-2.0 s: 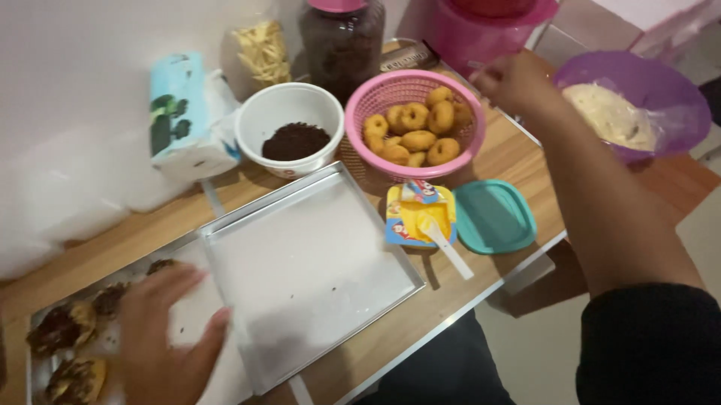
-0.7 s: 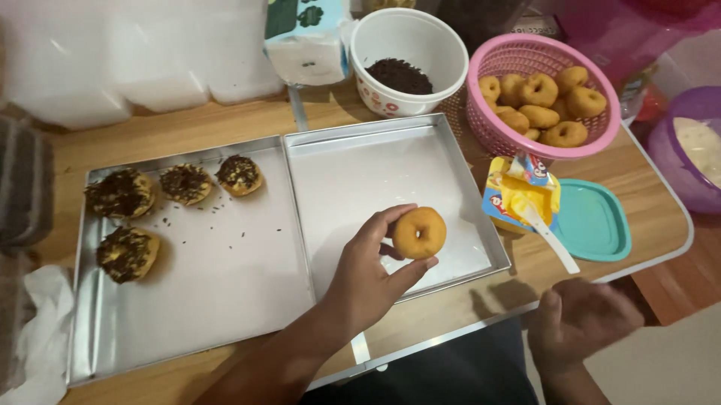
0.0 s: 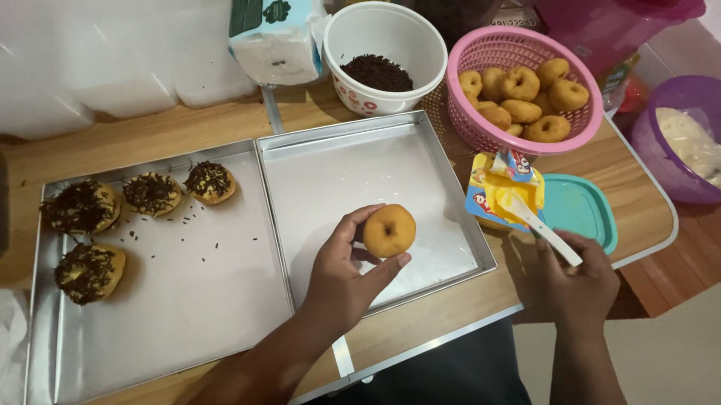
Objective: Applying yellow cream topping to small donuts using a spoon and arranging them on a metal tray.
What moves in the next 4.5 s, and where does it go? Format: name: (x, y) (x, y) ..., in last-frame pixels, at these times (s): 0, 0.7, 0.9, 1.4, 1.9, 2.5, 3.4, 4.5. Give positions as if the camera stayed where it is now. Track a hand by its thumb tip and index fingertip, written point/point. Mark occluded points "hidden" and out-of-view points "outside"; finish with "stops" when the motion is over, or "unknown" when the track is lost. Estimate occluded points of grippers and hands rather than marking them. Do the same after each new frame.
white plastic spoon: (543, 230) (530, 235) (543, 229) (549, 220) (538, 218) (540, 213) (516, 212) (516, 212)
right hand: (545, 241)/(561, 230) (521, 246)/(523, 242) (542, 236)/(553, 226) (557, 234)/(556, 222) (551, 235)/(545, 224) (557, 216)/(541, 213) (531, 198)/(522, 175) (533, 168)/(519, 157)

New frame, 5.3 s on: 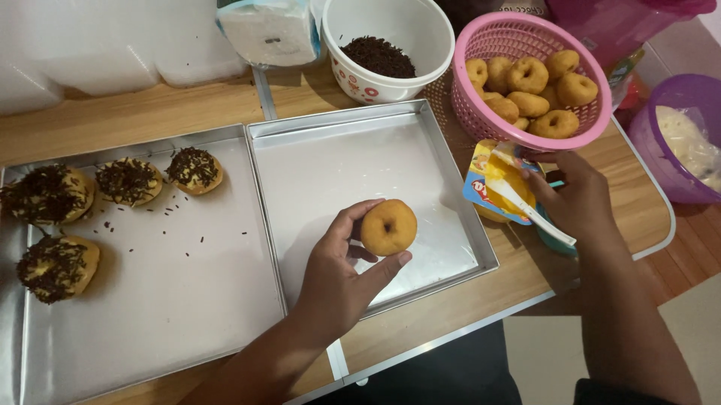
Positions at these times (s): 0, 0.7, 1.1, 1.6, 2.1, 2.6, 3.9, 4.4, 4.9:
right hand: (527, 171)/(530, 159) (553, 165)/(567, 165) (550, 170)/(541, 167) (547, 175)/(532, 172) (535, 188)/(528, 162) (594, 160)/(563, 159) (93, 331)/(55, 306) outside outside

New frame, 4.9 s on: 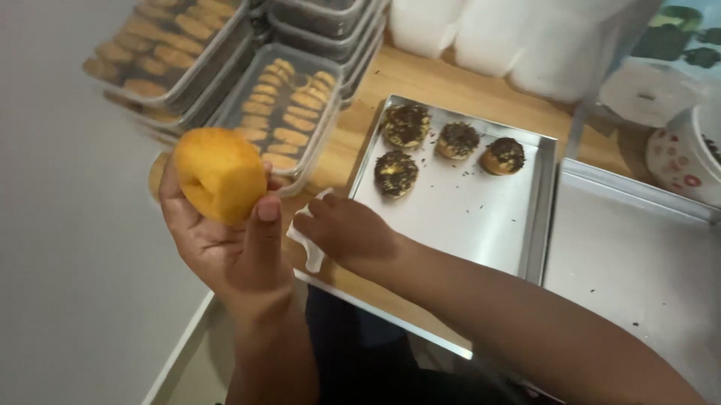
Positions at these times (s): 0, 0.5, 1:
small golden donut: (220, 174) (260, 194) (432, 287)
crumpled white tissue: (308, 234) (400, 198) (667, 390)
left hand: (268, 198)/(183, 151) (309, 219)/(230, 173) (439, 312)/(424, 259)
right hand: (318, 230)/(309, 228) (388, 196)/(382, 197) outside/(637, 353)

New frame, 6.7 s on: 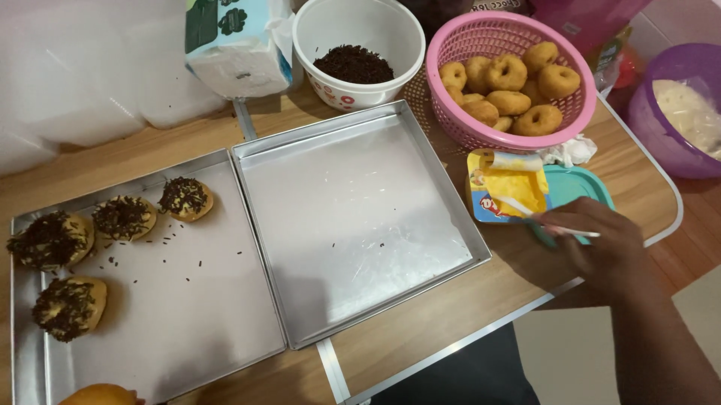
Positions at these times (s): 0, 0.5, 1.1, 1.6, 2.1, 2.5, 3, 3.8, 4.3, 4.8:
small golden donut: hidden hidden (268, 259) (261, 247) (264, 253) (275, 265) (251, 240) (290, 248) (296, 251) (292, 247)
white plastic spoon: (546, 222) (563, 221) (546, 178) (355, 199) (349, 213) (334, 238) (377, 154) (393, 213) (395, 214) (401, 210)
right hand: (557, 223)/(537, 219) (579, 213)/(555, 219) (578, 184)/(577, 191) (375, 212)/(388, 206) (369, 223)/(352, 198) (359, 234)/(340, 224) (397, 167)/(390, 163) (414, 204)/(415, 195) (418, 210)/(421, 196) (435, 198)/(439, 190)

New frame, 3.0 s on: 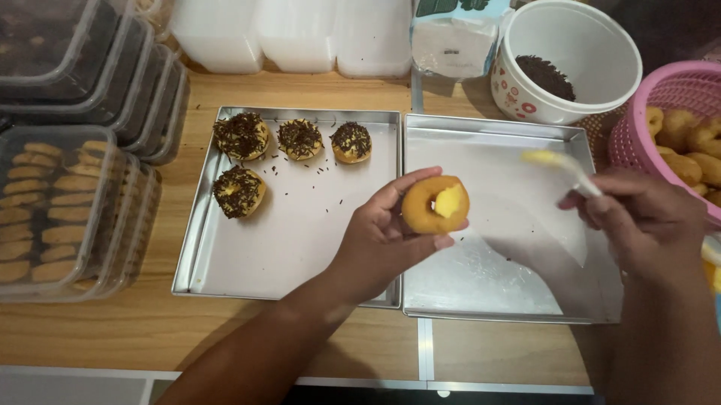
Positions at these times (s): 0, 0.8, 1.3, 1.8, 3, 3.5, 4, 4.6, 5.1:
small golden donut: (436, 205) (460, 227) (466, 232) (461, 226) (459, 233) (461, 239) (461, 231) (474, 263) (470, 253)
white plastic spoon: (572, 173) (590, 236) (591, 237) (594, 236) (541, 230) (542, 221) (587, 236) (564, 221) (566, 217)
left hand: (449, 244)/(441, 174) (465, 260)/(458, 204) (468, 264)/(468, 205) (468, 258)/(458, 202) (461, 267)/(455, 211) (466, 271)/(461, 217) (471, 267)/(453, 209) (479, 289)/(470, 237) (475, 279)/(472, 232)
right hand: (593, 193)/(581, 187) (637, 235)/(621, 227) (637, 243)/(627, 231) (662, 239)/(650, 233) (559, 204)/(556, 213) (566, 194)/(565, 202) (647, 218)/(630, 218) (599, 188)/(593, 202) (600, 182)/(589, 200)

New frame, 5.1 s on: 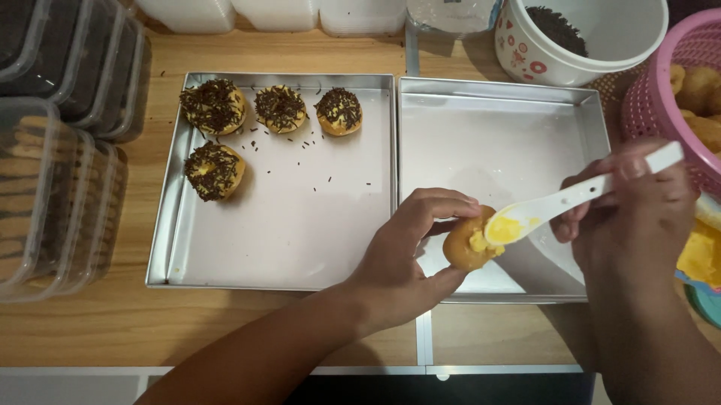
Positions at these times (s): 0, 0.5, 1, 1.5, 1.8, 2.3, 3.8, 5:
small golden donut: (472, 239) (470, 236) (470, 237) (460, 223) (459, 221) (465, 226) (465, 224) (453, 213)
white plastic spoon: (581, 194) (587, 208) (598, 198) (588, 258) (587, 281) (599, 225) (599, 203) (584, 213)
left hand: (476, 266)/(474, 215) (472, 263)/(473, 211) (471, 267)/(468, 209) (477, 262)/(450, 197) (477, 260)/(450, 199) (478, 266)/(467, 200) (466, 263)/(454, 203) (465, 257)/(432, 200)
right hand: (625, 153)/(608, 174) (638, 185)/(620, 193) (652, 171)/(632, 184) (586, 267)/(636, 260) (595, 288)/(614, 306) (679, 209)/(614, 239) (717, 195)/(634, 208) (661, 249)/(606, 236)

